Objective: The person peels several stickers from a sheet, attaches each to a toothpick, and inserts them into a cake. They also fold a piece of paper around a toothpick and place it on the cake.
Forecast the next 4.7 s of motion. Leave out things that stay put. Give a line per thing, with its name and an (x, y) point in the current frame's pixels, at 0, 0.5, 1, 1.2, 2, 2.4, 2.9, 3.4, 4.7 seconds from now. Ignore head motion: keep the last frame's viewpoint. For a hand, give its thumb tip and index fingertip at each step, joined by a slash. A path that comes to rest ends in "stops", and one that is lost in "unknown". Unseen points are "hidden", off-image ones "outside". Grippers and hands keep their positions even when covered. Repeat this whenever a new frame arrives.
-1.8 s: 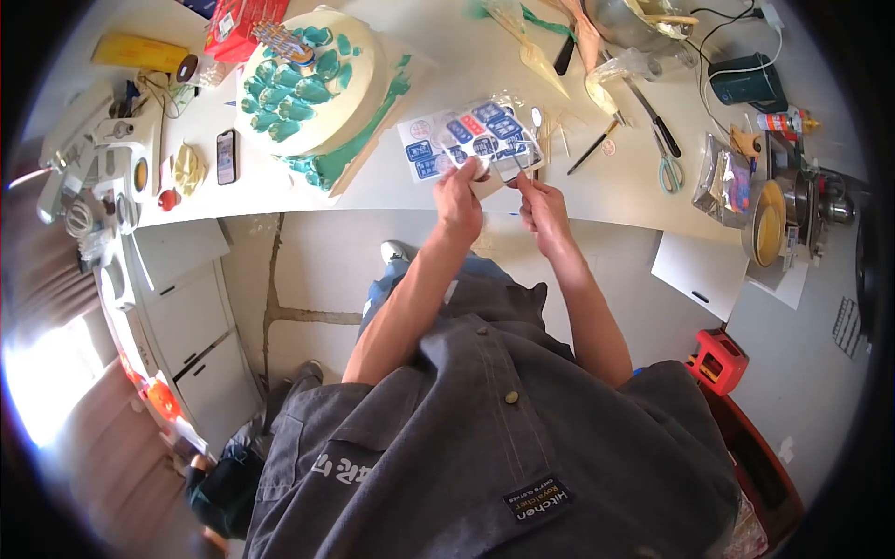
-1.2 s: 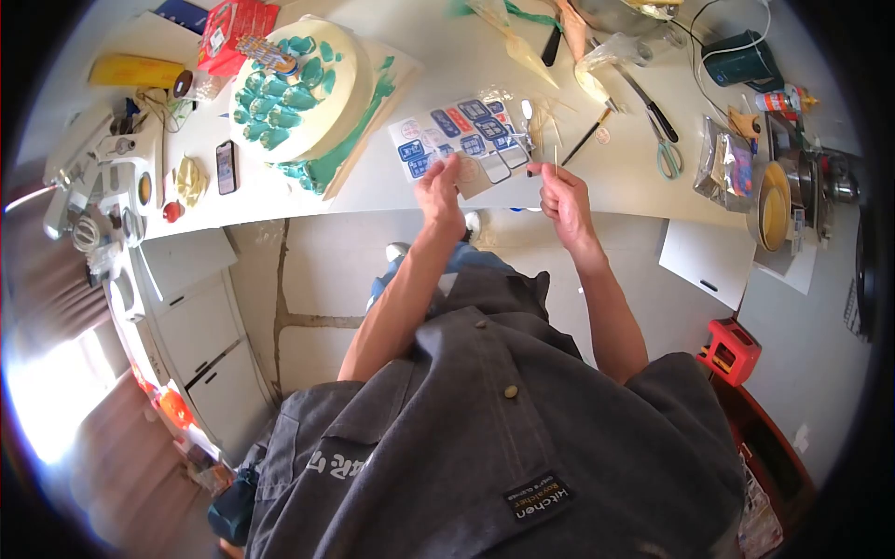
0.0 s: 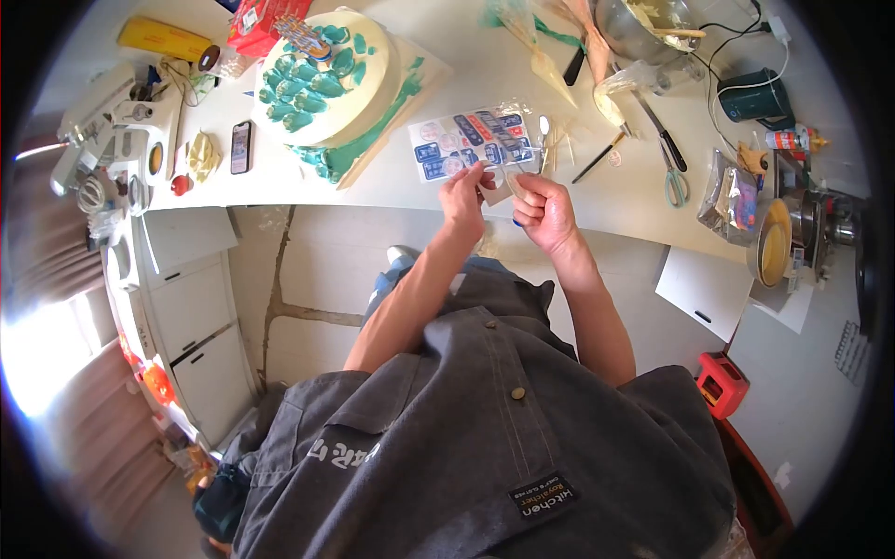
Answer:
round white sticker: (496, 187) (487, 164) (472, 130) (469, 125) (459, 136) (459, 130) (374, 171) (266, 200) (215, 219)
wooden toothpick: (541, 164) (524, 149) (501, 132) (481, 135) (464, 141) (464, 157) (387, 194) hidden hidden
left hand: (479, 165)/(487, 168) (512, 181)/(512, 162) (459, 140)/(471, 141) (456, 137)/(471, 135) (452, 155)/(456, 141) (417, 151)/(445, 145) (356, 168)/(373, 171) (245, 209)/(265, 209) (212, 234)/(220, 232)
right hand: (524, 175)/(525, 182) (514, 159)/(512, 167) (504, 152)/(494, 153) (492, 155)/(484, 157) (478, 159)/(468, 165) (475, 156)/(444, 173) (395, 195)/(383, 218) (287, 229)/(288, 239) (215, 218)/(222, 206)

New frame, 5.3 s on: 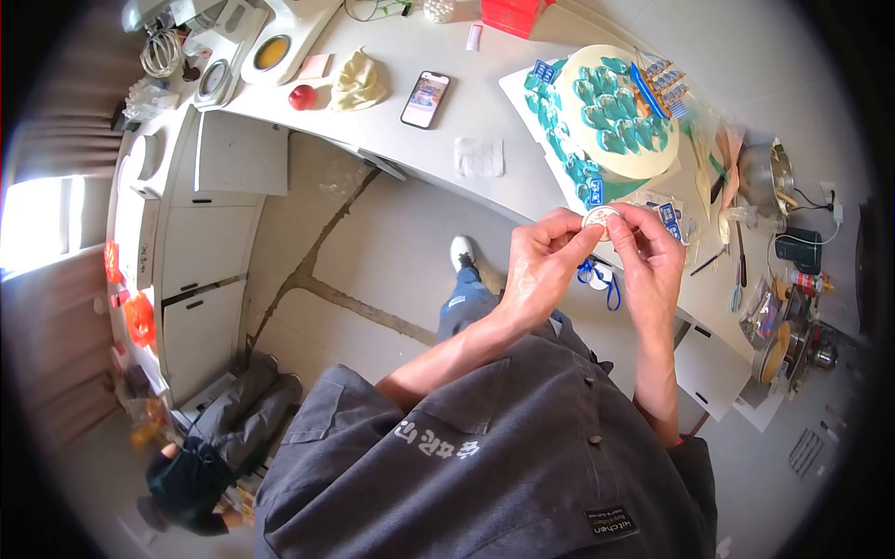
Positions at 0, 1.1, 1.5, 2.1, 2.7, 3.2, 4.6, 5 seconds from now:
round white sticker: (601, 222) (588, 211) (590, 184) (568, 184) (554, 194) (555, 191) (615, 64) (603, 86)
wooden toothpick: hidden hidden hidden hidden hidden hidden (602, 79) (594, 99)
left hand: (594, 229)/(598, 235) (570, 217)/(578, 227) (566, 199)/(568, 197) (557, 202)/(558, 204) (544, 211)/(544, 212) (541, 209)/(543, 206) (536, 159)/(538, 147) (540, 162)/(541, 150)
right hand: (610, 220)/(610, 210) (603, 211)/(603, 201) (605, 183)/(603, 174) (583, 178)/(583, 171) (557, 185)/(556, 167) (557, 189)/(561, 174) (621, 67)/(623, 56) (608, 88)/(610, 78)

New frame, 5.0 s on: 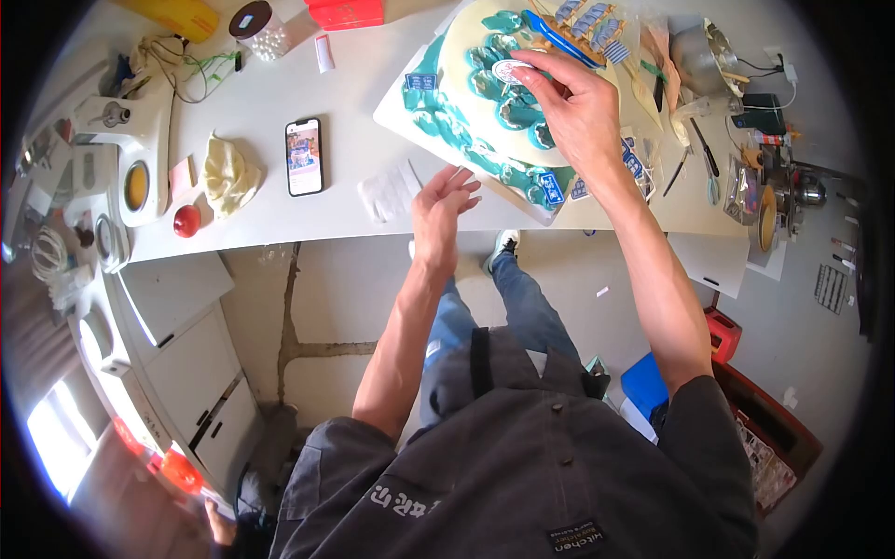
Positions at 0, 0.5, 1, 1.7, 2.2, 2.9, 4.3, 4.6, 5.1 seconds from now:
round white sticker: (512, 71) (508, 80) (510, 82) (509, 93) (512, 95) (513, 98) (530, 106) stops
left hand: (464, 192)/(459, 167) (468, 197)/(464, 173) (472, 198)/(467, 175) (476, 200)/(473, 177) (480, 201)/(475, 179) (484, 201)/(479, 181) (443, 258)/(442, 250) (469, 279)/(469, 271) (485, 319)/(480, 309)
right hand: (520, 72)/(516, 54) (517, 82)/(513, 63) (525, 80)/(521, 68) (524, 91)/(517, 82) (527, 92)/(519, 85) (527, 96)/(521, 90) (650, 264)/(644, 260) (688, 229)/(681, 225) (668, 150)/(663, 145)

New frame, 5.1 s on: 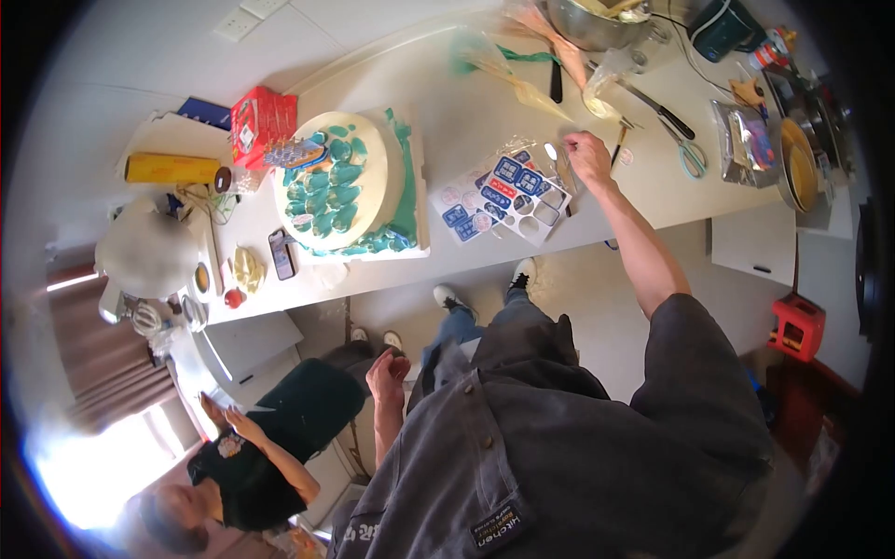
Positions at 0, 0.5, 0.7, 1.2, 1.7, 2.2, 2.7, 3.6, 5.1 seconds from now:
wooden toothpick: hidden hidden hidden hidden (380, 303) (313, 307) (300, 310) (299, 318) (572, 253)
small translucent white paper: (330, 274) (330, 274) (330, 274) (330, 274) (324, 267) (312, 309) (296, 318) (293, 327) (317, 274)
left hand: (388, 355)/(391, 347) (393, 337)/(395, 332) (370, 317)/(369, 309) (343, 281)/(339, 279) (336, 275)/(334, 277) (310, 324)/(313, 323) (285, 328)/(289, 330) (284, 324)/(285, 330) (331, 288)/(334, 275)
right hand: (570, 143)/(565, 140) (576, 134)/(571, 125) (596, 173)/(593, 168) (530, 302)/(528, 308) (385, 316)/(390, 320) (306, 315)/(318, 318) (296, 321)/(303, 324) (302, 324)/(309, 327) (556, 258)/(558, 259)

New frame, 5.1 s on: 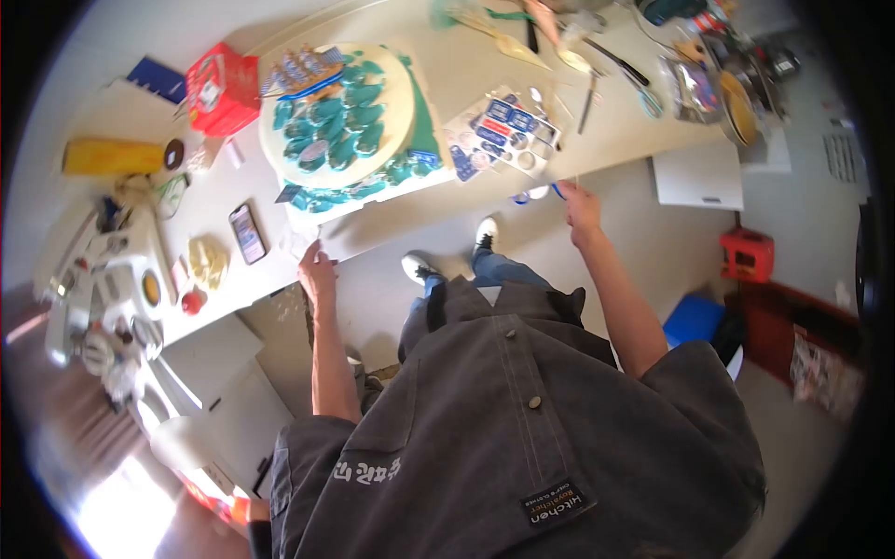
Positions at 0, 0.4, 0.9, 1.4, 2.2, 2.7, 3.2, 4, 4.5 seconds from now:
sheet of blue and red stickers: (516, 137) (513, 136) (511, 138) (506, 140) (550, 139) (542, 144) (555, 159) (565, 169) (548, 167)
wooden toothpick: (578, 176) (525, 110) hidden hidden (562, 64) (564, 95) (571, 95) hidden hidden
blue square sticker with white characters: (523, 122) (519, 120) (517, 128) (516, 129) (576, 112) (569, 116) (583, 127) (576, 130) (560, 129)
left hand: (319, 254)/(319, 241) (417, 282)/(418, 273) (433, 279)/(434, 270) (446, 252)/(444, 245) (554, 97)/(549, 107) (553, 102)/(553, 108) (569, 104)/(566, 115) (577, 131)/(561, 120) (565, 129)/(555, 128)
right hand: (564, 182)/(562, 185) (529, 119)/(533, 110) (518, 108)/(519, 108) (507, 113)/(506, 114) (562, 94)/(562, 94) (576, 102)/(568, 102) (588, 113)/(586, 115) (578, 111)/(576, 118) (574, 109)/(568, 115)

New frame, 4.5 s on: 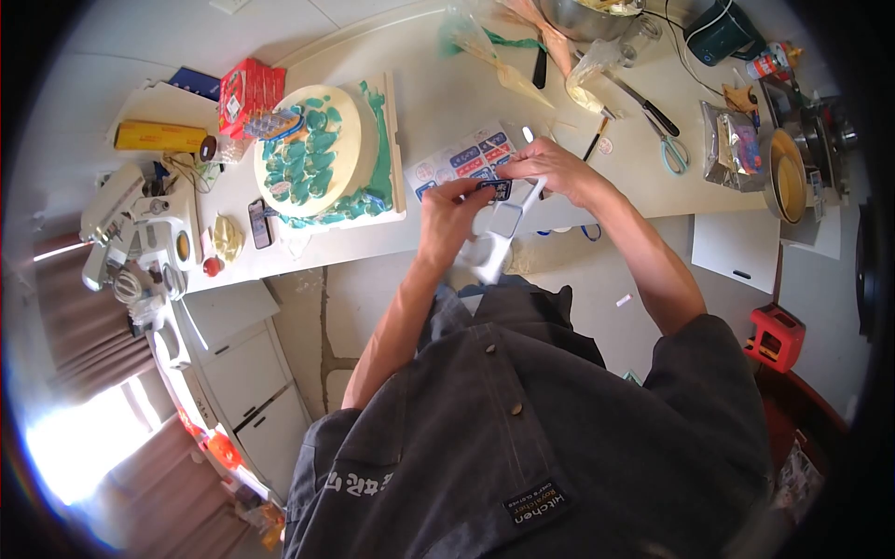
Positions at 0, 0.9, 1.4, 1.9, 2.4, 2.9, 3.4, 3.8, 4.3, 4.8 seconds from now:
sheet of blue and red stickers: (501, 221) (537, 175) (533, 153) stops
wooden toothpick: hidden (544, 134) (482, 169) (386, 214) (293, 265) (256, 303) (249, 318) hidden hidden hidden
blue square sticker with white characters: (494, 190) (458, 153) (470, 181) (390, 225) (293, 265) (256, 302) (238, 305) (246, 295) (187, 200) (215, 177)
left hand: (489, 193)/(486, 189) (450, 152)/(460, 151) (461, 178)/(466, 167) (366, 227)/(380, 220) (278, 275)/(295, 260) (243, 312)/(255, 305) (232, 318)/(242, 304) (251, 302)/(256, 296) (219, 281)/(231, 269) (276, 292)/(285, 285)
right hand: (503, 171)/(505, 176) (545, 145)/(553, 149) (496, 152)/(490, 178) (399, 223)/(416, 227) (299, 272)/(316, 271) (260, 305)/(280, 305) (250, 305)/(253, 325) (239, 296)/(238, 283) (187, 206)/(185, 193) (214, 175)/(210, 168)

